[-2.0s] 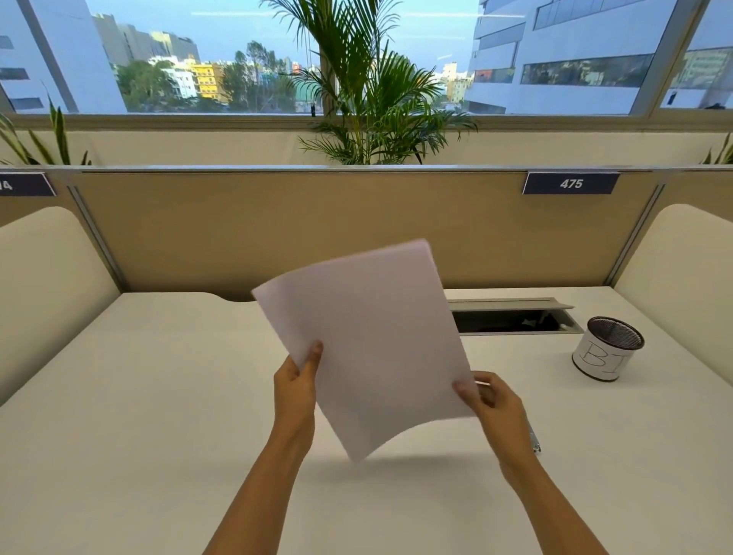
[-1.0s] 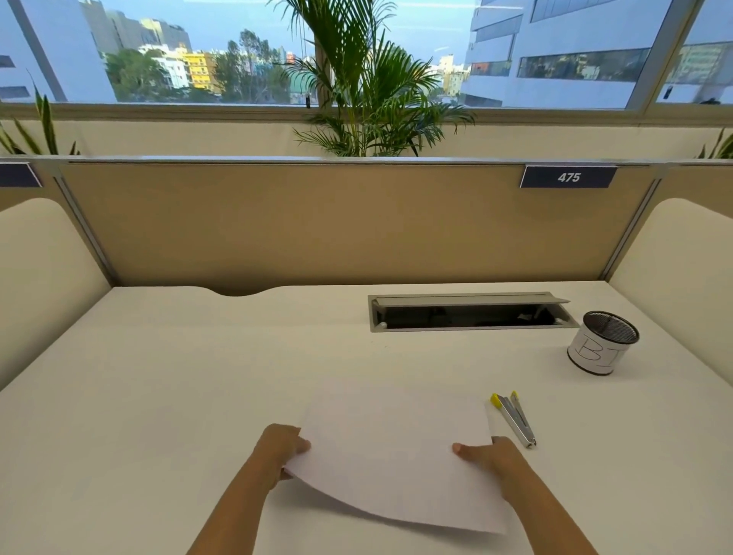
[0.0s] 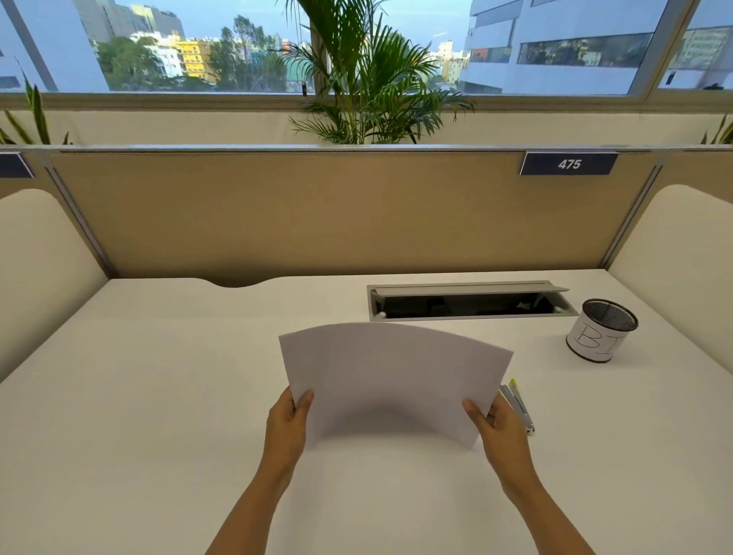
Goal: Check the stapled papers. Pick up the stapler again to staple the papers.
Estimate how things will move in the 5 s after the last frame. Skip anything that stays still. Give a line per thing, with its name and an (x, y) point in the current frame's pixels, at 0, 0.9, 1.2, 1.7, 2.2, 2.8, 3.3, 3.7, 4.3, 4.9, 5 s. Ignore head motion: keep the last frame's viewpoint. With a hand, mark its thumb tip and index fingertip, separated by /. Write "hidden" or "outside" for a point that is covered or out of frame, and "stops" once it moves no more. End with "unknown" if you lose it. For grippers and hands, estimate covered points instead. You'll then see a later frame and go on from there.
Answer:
white paper sheets: (392, 380) (400, 330) (387, 333) (390, 354) (387, 343) (376, 336) (349, 359) (370, 359) (367, 366) stops
metal stapler with yellow tips: (519, 406) (519, 406) (519, 406) (519, 406) (513, 399) (509, 394) (508, 298) (448, 241) (429, 247) (424, 246) (423, 246)
left hand: (309, 390)/(313, 373) (320, 326)/(329, 319) (307, 318)/(310, 308) (312, 304)/(319, 295) (316, 283)/(318, 278) (320, 275)/(320, 273) (329, 273)/(339, 273) (348, 282)/(358, 284) (353, 286)/(363, 289) stops
right hand: (467, 398)/(466, 381) (439, 396)/(443, 384) (427, 405)/(436, 387) (461, 333)/(455, 320) (449, 327)/(448, 315) (501, 410)/(521, 404) (507, 300)/(491, 298) (426, 254)/(420, 248) (401, 271)/(397, 250) (397, 270)/(391, 259) (398, 271)/(390, 259)

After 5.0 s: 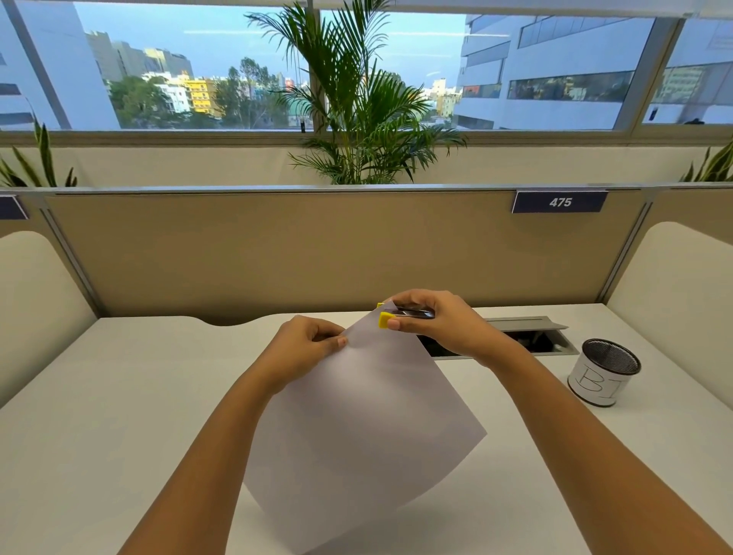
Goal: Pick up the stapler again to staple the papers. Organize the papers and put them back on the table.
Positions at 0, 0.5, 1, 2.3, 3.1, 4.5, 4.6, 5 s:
white paper sheets: (356, 427) (356, 429) (352, 408) (349, 355) (377, 364) (403, 366) (400, 359) (401, 314)
metal stapler with yellow tips: (407, 314) (404, 316) (440, 300) hidden hidden outside stops
left hand: (342, 339)/(355, 342) (342, 340)/(355, 343) (329, 327)/(340, 326) (309, 306)/(318, 299) (305, 269)/(308, 268) (344, 332)/(346, 314) (341, 327)/(343, 311) (316, 249)/(318, 245)
right hand: (388, 322)/(380, 309) (382, 320)/(380, 315) (431, 297)/(431, 286) (502, 415)/(534, 410) (437, 344)/(442, 327) (465, 341)/(473, 325) (464, 338)/(474, 323) (471, 291)/(484, 276)

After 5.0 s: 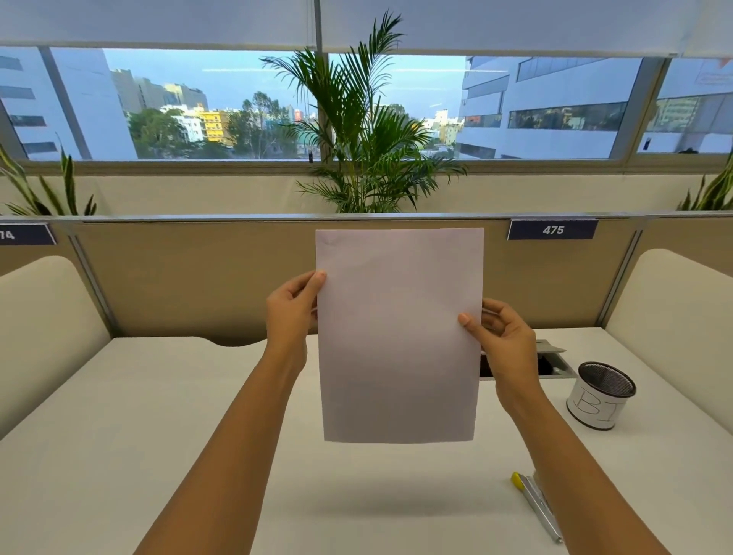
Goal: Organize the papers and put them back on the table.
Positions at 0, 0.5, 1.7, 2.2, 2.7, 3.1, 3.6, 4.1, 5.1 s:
white paper sheets: (399, 334) (393, 326) (377, 310) (384, 341) (377, 338) (372, 340) (367, 340) (387, 324) (288, 351)
left hand: (321, 274)/(323, 271) (314, 225)/(314, 226) (324, 255)/(340, 243) (325, 266)/(337, 252) (312, 239)/(321, 247) (301, 239)/(311, 248) (295, 240)/(306, 248) (388, 316)/(359, 274) (244, 315)/(253, 304)
right hand: (463, 313)/(474, 300) (463, 297)/(475, 281) (473, 243)/(489, 227) (474, 238)/(474, 235) (471, 234)/(471, 237) (467, 232)/(462, 230) (458, 237)/(453, 232) (412, 245)/(413, 240) (341, 356)/(344, 355)

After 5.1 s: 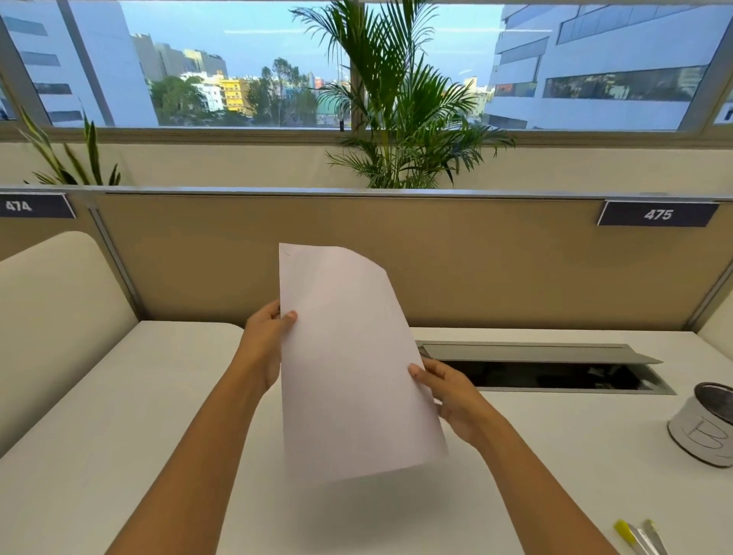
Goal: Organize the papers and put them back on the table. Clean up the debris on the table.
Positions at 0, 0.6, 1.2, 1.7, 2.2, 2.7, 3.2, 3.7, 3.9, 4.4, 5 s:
white paper sheets: (349, 364) (334, 389) (319, 386) stops
tiny scrap of debris: hidden hidden hidden hidden hidden (434, 404) (434, 404) (438, 419) (445, 417) (508, 386) (714, 399)
left hand: (293, 315)/(302, 300) (281, 390)/(282, 382) (265, 391)/(265, 382) (263, 390)/(260, 384) (269, 393)/(264, 384) (356, 437)/(354, 427) (354, 442)/(351, 419) (353, 441)/(351, 421) (351, 441)/(351, 421) (357, 444)/(353, 434) (359, 443)/(357, 425)
right hand: (408, 368)/(407, 363) (380, 390)/(389, 377) (363, 389)/(372, 375) (361, 393)/(371, 381) (389, 377)/(386, 369) (454, 416)/(455, 399) (434, 420)/(431, 410) (440, 417)/(438, 406) (444, 420)/(449, 409) (503, 383)/(519, 381) (731, 407)/(726, 396)

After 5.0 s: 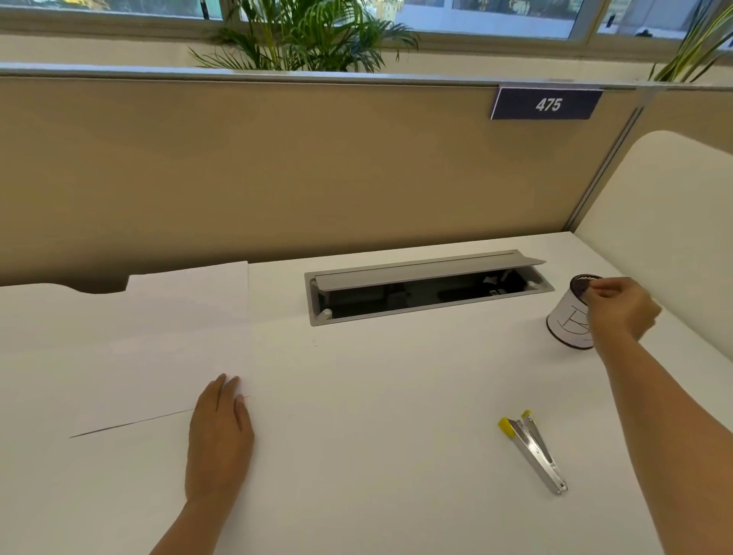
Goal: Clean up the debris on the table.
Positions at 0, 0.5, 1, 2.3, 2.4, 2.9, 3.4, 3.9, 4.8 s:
tiny scrap of debris: hidden (314, 342) (314, 342) hidden hidden (331, 381) (440, 297) (593, 287) hidden
right hand: (599, 294)/(596, 284) (611, 295)/(592, 286) (508, 275)/(505, 270) (338, 375)/(329, 371) (339, 370)/(331, 369) (334, 371)/(331, 356) (441, 295)/(445, 292) (603, 290)/(606, 280) (430, 311)/(427, 309)

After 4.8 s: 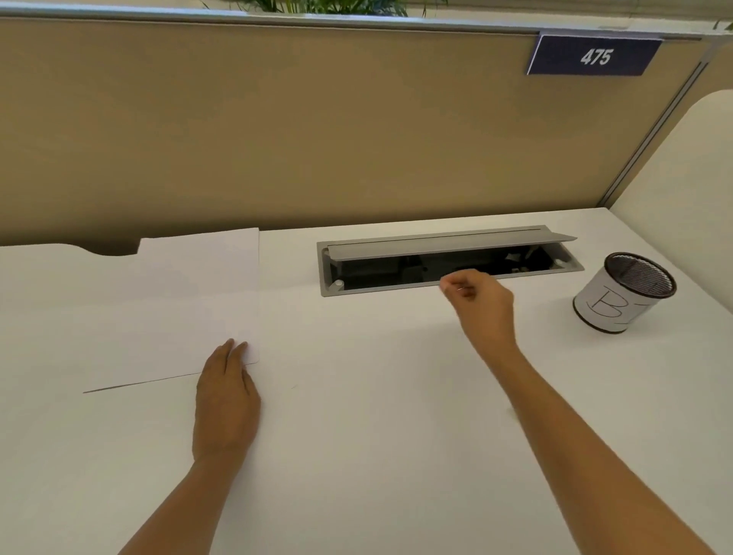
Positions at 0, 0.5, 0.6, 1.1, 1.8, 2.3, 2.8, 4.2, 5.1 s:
tiny scrap of debris: (294, 387) hidden hidden hidden hidden hidden hidden (491, 288) (612, 269)
left hand: (236, 369)/(240, 345) (234, 372)/(237, 346) (234, 372)/(237, 346) (236, 369)/(238, 346) (235, 373)/(238, 345) (234, 372)/(236, 344) (234, 374)/(237, 345) (282, 365)/(281, 343) (317, 352)/(315, 328)
right hand: (447, 285)/(444, 283) (294, 387)/(294, 381) (296, 383)/(296, 380) (310, 375)/(301, 383) (305, 379)/(300, 380) (304, 377)/(301, 374) (299, 392)/(300, 384) (496, 290)/(492, 287) (620, 267)/(623, 268)

